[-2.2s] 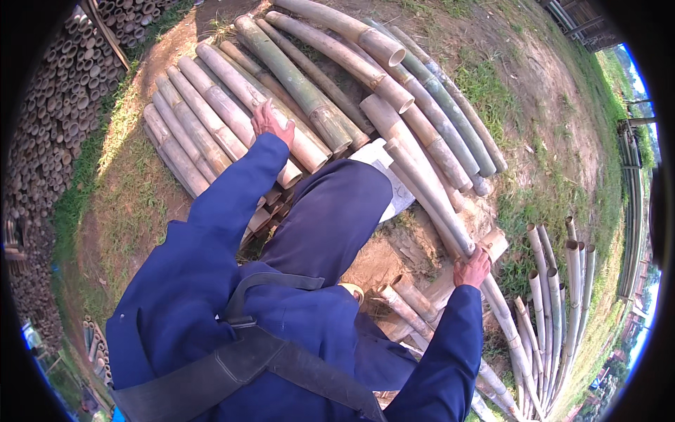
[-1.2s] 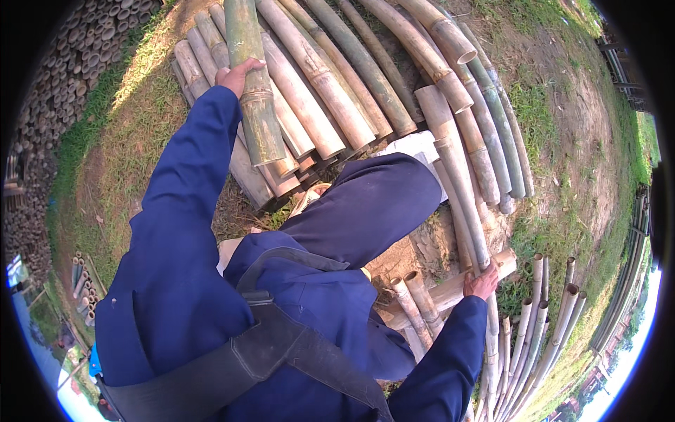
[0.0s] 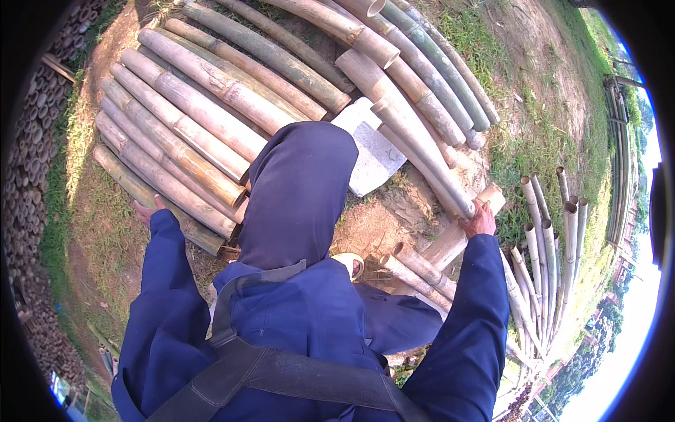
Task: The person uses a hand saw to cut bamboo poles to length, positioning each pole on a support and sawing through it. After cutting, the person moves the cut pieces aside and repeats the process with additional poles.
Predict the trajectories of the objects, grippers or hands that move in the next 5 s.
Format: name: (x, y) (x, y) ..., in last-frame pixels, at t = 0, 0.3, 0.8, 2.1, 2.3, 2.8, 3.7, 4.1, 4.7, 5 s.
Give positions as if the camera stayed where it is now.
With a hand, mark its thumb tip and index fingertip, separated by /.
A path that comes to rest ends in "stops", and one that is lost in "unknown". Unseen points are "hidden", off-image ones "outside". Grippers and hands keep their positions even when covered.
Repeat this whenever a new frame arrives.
short thick green bamboo piece: (154, 203) (203, 256) stops
thin pale bamboo stick: (429, 155) (426, 156) (428, 157) (427, 163) (425, 160) (437, 189) (402, 126) (366, 164) (376, 190) (375, 183)
long pale green and yellow bamboo pole: (506, 274) (506, 274) (506, 274) (506, 274) (506, 274) (506, 274) (506, 274) (506, 274) (507, 255) (506, 245)
left hand: (156, 193)/(135, 201) (178, 137)/(150, 122) (420, 172)/(441, 144) (435, 190)/(444, 168) (426, 183)/(439, 163) (423, 184)/(427, 176) (331, 85)/(350, 73) (344, 131)/(363, 126) (362, 134)/(377, 109) (337, 100)/(365, 71)
right hand: (461, 224)/(474, 199) (459, 224)/(470, 197) (457, 219)/(469, 198) (422, 317)/(442, 312) (422, 316)/(440, 311) (425, 316)/(442, 311) (424, 312)/(442, 308) (419, 274)/(456, 269) (413, 250)/(428, 237) (416, 239)/(427, 226)

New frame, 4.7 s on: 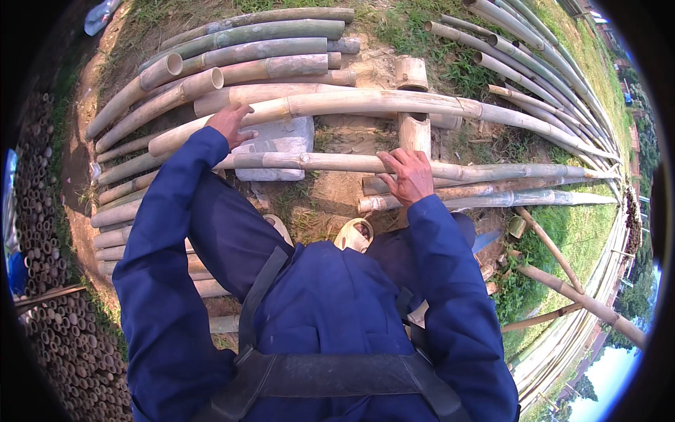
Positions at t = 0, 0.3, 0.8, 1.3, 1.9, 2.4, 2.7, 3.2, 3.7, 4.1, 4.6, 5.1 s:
thin pale bamboo stick: (311, 161) (314, 155) (367, 156) stops
long pale green and yellow bamboo pole: (422, 102) (420, 97) (404, 95) (408, 99) (389, 103) (378, 96) (379, 98) (398, 95) (370, 91) (420, 87) (455, 110) (462, 110)
left hand: (255, 140)/(249, 114) (227, 136)/(221, 100) (193, 147)/(192, 124) (197, 152)/(200, 127) (208, 146)/(203, 119) (211, 145)/(209, 122) (202, 148)/(206, 132) (209, 144)/(207, 123) (209, 143)/(206, 123) (221, 133)/(220, 107) (284, 117)/(284, 87) (282, 120)/(277, 95)
right hand: (381, 177)/(380, 155) (383, 165)/(383, 145) (335, 112)/(325, 95) (357, 120)/(347, 96) (313, 131)/(297, 101) (304, 126)/(296, 99) (307, 125)/(296, 102) (304, 120)/(297, 104) (393, 149)/(392, 129) (490, 252)/(505, 243) (425, 289)/(431, 287) (413, 270)/(416, 266)

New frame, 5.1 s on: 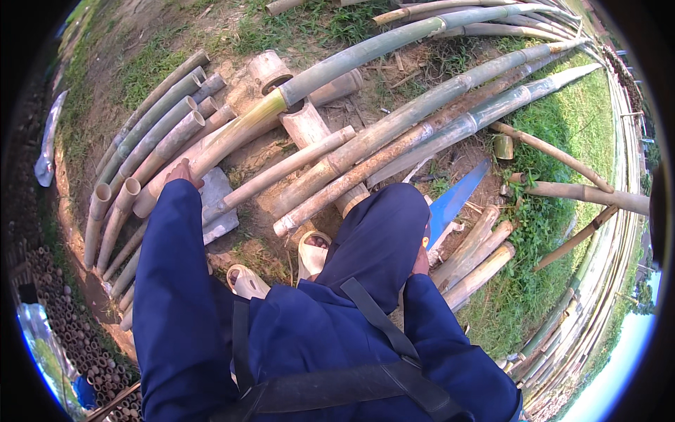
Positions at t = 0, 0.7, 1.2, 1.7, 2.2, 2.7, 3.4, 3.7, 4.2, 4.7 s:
long pale green and yellow bamboo pole: (322, 73) (323, 73) (337, 69) (317, 79) (313, 80) (308, 80) (309, 81) (304, 82) (305, 81) (309, 79)
hand saw with orange handle: (443, 211) (446, 229) (529, 251) (246, 215) (191, 172) (175, 207) (198, 151) (168, 197) (176, 203) (173, 200)
left hand: (201, 185)/(186, 166) (218, 173)/(201, 144) (256, 142)/(246, 120) (237, 151)/(227, 131) (236, 153)/(224, 136) stops
right hand: (406, 249)/(409, 244) (425, 247)/(435, 241) (495, 284)/(500, 285) (400, 303)/(407, 291) (286, 210)/(291, 201) (304, 245)/(308, 233) (280, 190)/(285, 185) (306, 246)/(307, 233) (314, 252)/(315, 236) (316, 253)/(317, 236)

